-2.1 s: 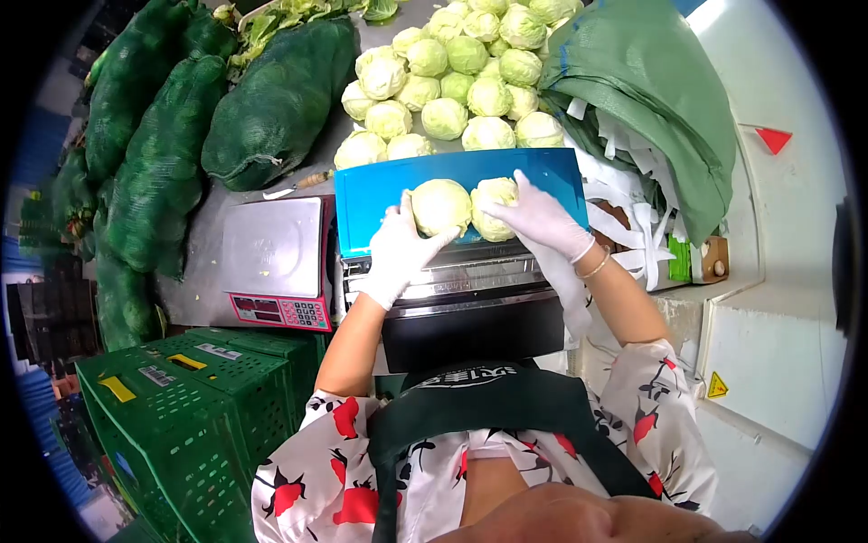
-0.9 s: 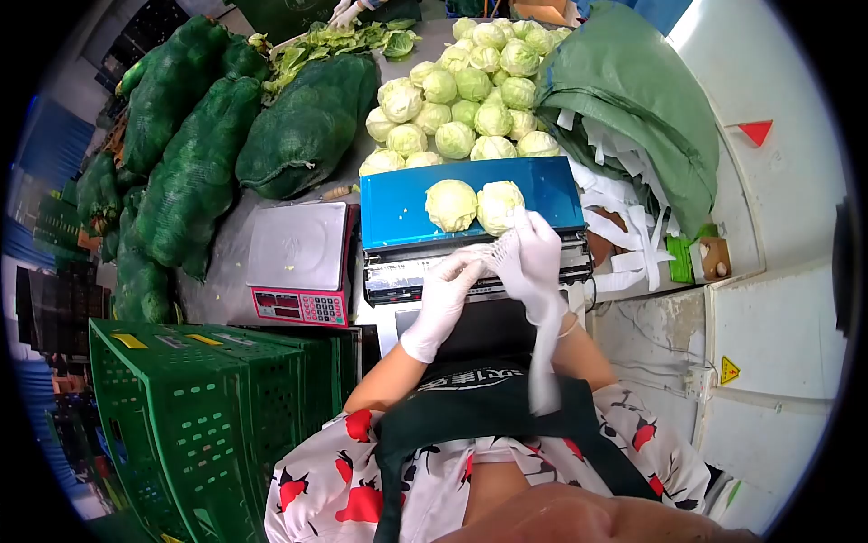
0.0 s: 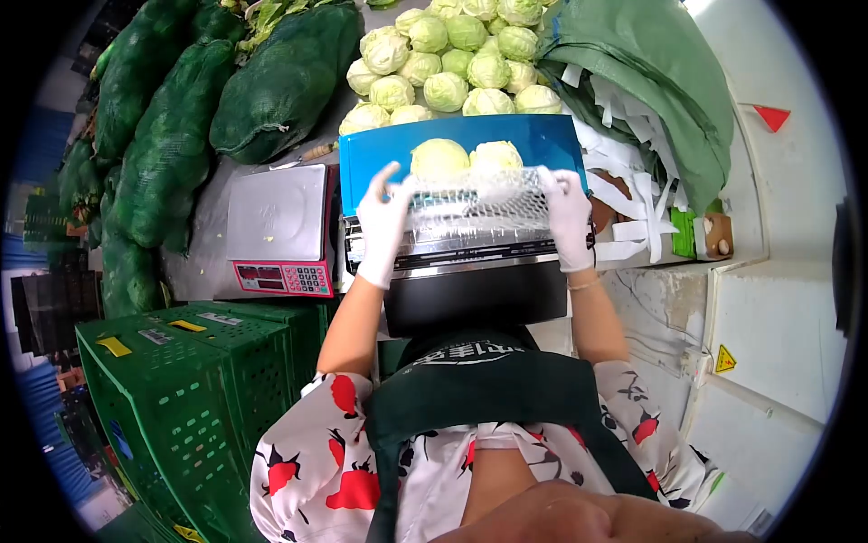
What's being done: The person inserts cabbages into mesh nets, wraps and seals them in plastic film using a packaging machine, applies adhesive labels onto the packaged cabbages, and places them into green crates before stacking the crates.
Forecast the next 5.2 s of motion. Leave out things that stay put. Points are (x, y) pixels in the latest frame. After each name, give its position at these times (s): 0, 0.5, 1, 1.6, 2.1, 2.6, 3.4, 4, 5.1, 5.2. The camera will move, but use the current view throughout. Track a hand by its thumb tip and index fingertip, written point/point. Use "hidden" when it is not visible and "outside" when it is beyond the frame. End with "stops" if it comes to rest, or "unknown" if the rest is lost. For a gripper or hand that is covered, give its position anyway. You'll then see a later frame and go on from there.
pale green cabbage: (439, 164) (433, 150) (451, 168) (441, 167) (441, 167) (441, 167) (451, 311) (451, 301) (436, 373) (402, 353)
pale green cabbage: (496, 166) (499, 156) (502, 173) (500, 169) (500, 169) (500, 169) (512, 305) (502, 300) (491, 323) (464, 306)
white foam mesh net: (477, 204) (465, 158) (477, 174) (472, 170) (472, 170) (472, 170) (481, 311) (477, 303) (475, 340) (446, 316)
clear plastic film sheet: hidden hidden hidden hidden (461, 231) (466, 168) (478, 294) (476, 299) (454, 357) (416, 345)
left hand: (416, 185)/(408, 179) (415, 125)/(435, 121) (436, 160)/(432, 147) (392, 161)/(367, 146) (380, 244)/(345, 215) (409, 215)/(387, 160) (435, 293)/(442, 295) (408, 318)/(413, 295) (370, 314)/(420, 296) (292, 353)/(329, 291)
right hand: (541, 175)/(553, 180) (503, 128)/(488, 126) (505, 134)/(509, 121) (537, 126)/(533, 127) (540, 216)/(548, 205) (581, 195)/(577, 161) (521, 286)/(508, 284) (540, 302)/(538, 308) (515, 289)/(464, 287) (496, 272)/(432, 264)

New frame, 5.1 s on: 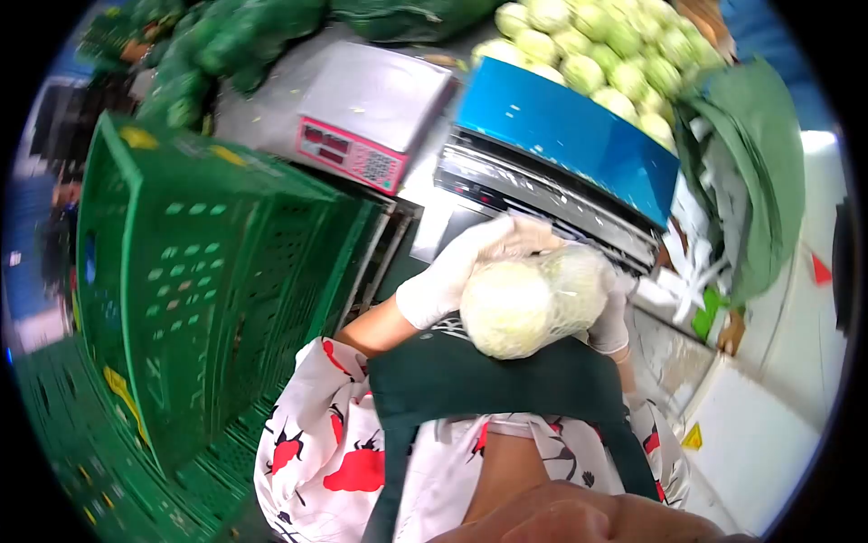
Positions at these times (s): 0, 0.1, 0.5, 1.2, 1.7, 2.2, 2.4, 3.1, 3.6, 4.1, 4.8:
pale green cabbage: (509, 308) (503, 269) (153, 289) hidden hidden hidden hidden hidden hidden hidden hidden
pale green cabbage: (575, 285) (582, 252) (52, 263) hidden hidden hidden hidden hidden hidden hidden hidden
white foam mesh net: (545, 296) (546, 257) (105, 269) hidden hidden hidden hidden hidden hidden hidden hidden
clear plastic film sheet: (540, 299) (531, 264) (105, 276) hidden hidden hidden hidden hidden hidden hidden hidden
light green cabbage: hidden hidden hidden (599, 20) (599, 20) (606, 18) (585, 62) (577, 144) (561, 137) stops
green cabbage: hidden hidden hidden (661, 37) (631, 33) (634, 30) (636, 66) (609, 160) stops
white foam mesh net: hidden hidden hidden hidden hidden hidden hidden (681, 281) (704, 282) (601, 217) (557, 252)
left hand: (495, 213)/(541, 223) (413, 205)/(471, 167) (67, 330)/(80, 258) (83, 187)/(82, 174) (581, 37)/outside (606, 36)/outside (598, 84)/(586, 33) (607, 180)/(621, 136) (638, 220)/(654, 185) (649, 190)/(651, 193) (567, 172)/(585, 179)
right hand: (618, 264)/(566, 241) (625, 237)/(566, 201) (375, 272)/(367, 149) (591, 130)/(589, 122) (619, 44)/(641, 26) (622, 36)/(650, 30) (630, 80)/(656, 61) (669, 280)/(672, 266) (715, 276)/(716, 280) (680, 194)/(674, 185) (595, 256)/(576, 233)

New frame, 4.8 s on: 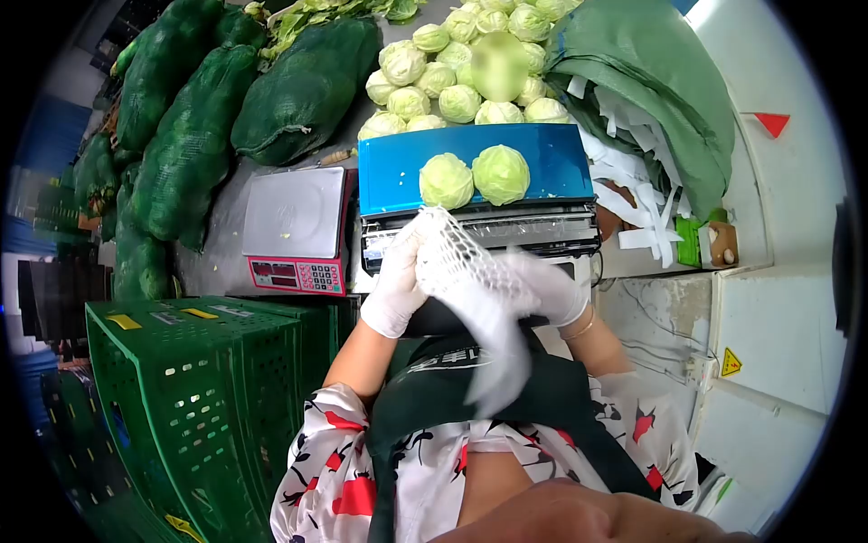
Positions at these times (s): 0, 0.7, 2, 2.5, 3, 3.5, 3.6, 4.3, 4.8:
light green cabbage: (446, 181) (446, 181) (451, 180) (450, 178) (450, 178) (451, 197) (458, 261) (456, 311) (463, 337)
green cabbage: (500, 175) (500, 175) (502, 179) (509, 175) (509, 175) (512, 195) (524, 256) (513, 304) (517, 334)
white foam mesh net: (477, 288) (472, 190) (477, 178) (479, 173) (479, 173) (481, 197) (491, 261) (484, 309) (491, 337)
clear plastic film sheet: hidden hidden hidden (473, 234) (475, 161) (481, 192) (490, 246) (483, 298) (488, 332)
left hand: (429, 228)/(451, 222) (411, 181)/(407, 187) (458, 187)/(432, 154) (405, 243)/(384, 217) (441, 208)/(417, 131) (442, 187)/(437, 182) (440, 239)/(447, 240) (412, 317)/(417, 300) (445, 340)/(453, 338)
right hand: (497, 280)/(474, 268) (529, 156)/(538, 168) (519, 147)/(514, 146) (547, 222)/(557, 209) (540, 185)/(540, 124) (522, 181)/(511, 175) (533, 234)/(521, 228) (557, 305)/(555, 306) (521, 345)/(526, 344)

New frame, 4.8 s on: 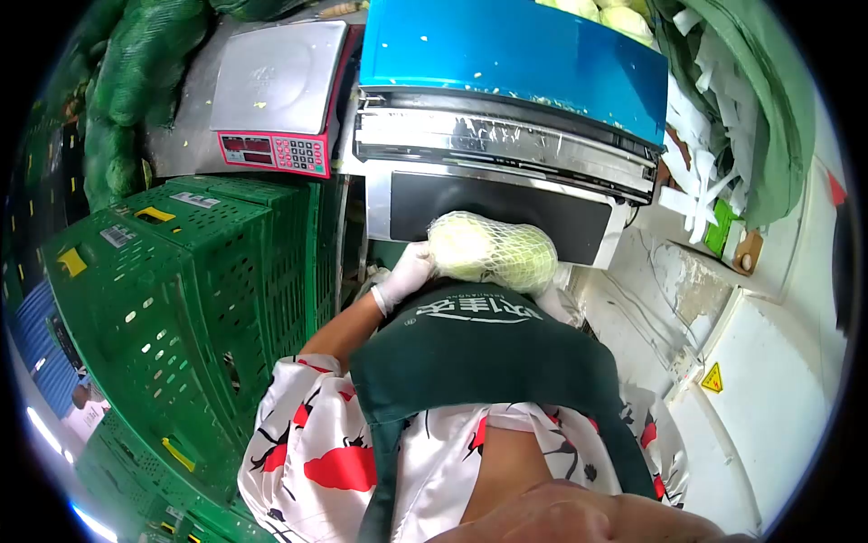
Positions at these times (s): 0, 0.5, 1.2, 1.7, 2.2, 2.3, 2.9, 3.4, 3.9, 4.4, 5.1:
light green cabbage: (462, 246) (494, 294) (126, 429) (143, 319) hidden hidden hidden hidden hidden hidden hidden
green cabbage: (523, 258) (551, 257) (70, 459) (126, 277) hidden hidden hidden hidden hidden hidden hidden
white foam mesh net: (494, 251) (523, 270) (95, 434) (136, 300) hidden hidden hidden hidden hidden hidden hidden
clear plastic film sheet: (494, 251) (508, 292) (95, 450) (132, 307) hidden hidden hidden hidden hidden hidden hidden
whitish cabbage: outside outside outside outside outside outside outside outside (275, 78) (296, 78) (296, 78)
white foam mesh net: hidden hidden hidden hidden hidden hidden (675, 129) (686, 105) (737, 115) (449, 232) (328, 159)
left hand: (442, 253)/(452, 251) (451, 263)/(496, 261) (91, 471)/(81, 435) (150, 322)/(156, 318) unknown
right hand: (527, 274)/(531, 273) (590, 210)/(546, 202) (225, 334)/(201, 295) (362, 208)/(350, 205) (414, 173)/(404, 158) (448, 150)/(439, 135) (684, 138)/(686, 131) (679, 121)/(680, 111) (756, 51)/(741, 28) (330, 122)/(316, 103) (315, 116)/(304, 118)

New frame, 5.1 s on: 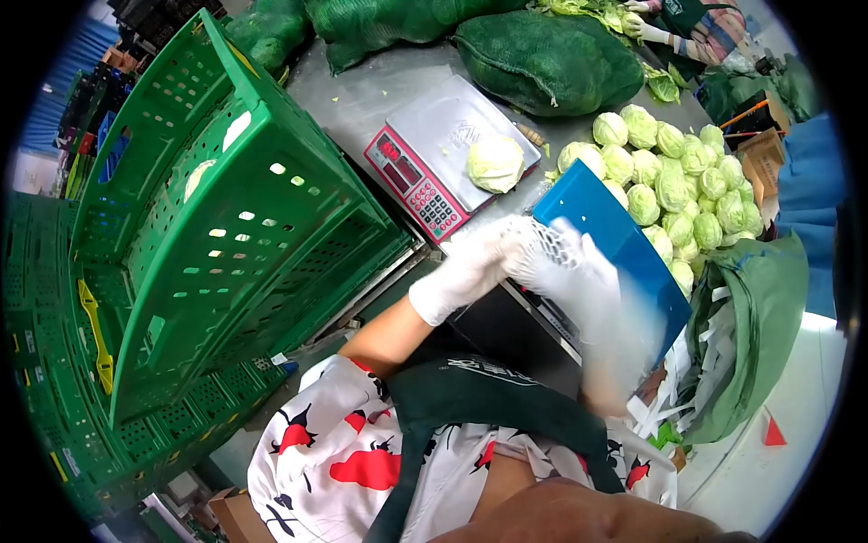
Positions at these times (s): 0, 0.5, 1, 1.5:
whitish cabbage: (495, 163) (495, 163) (493, 178) (618, 249)
white foam mesh net: (563, 271) (504, 228) (491, 189) (616, 250)
left hand: (515, 233)/(535, 231) (467, 202)/(489, 203) (472, 158)/(483, 160) (611, 210)/(630, 216)
right hand: (574, 244)/(550, 229) (555, 202)/(552, 204) (529, 156)/(524, 160) (655, 255)/(651, 238)

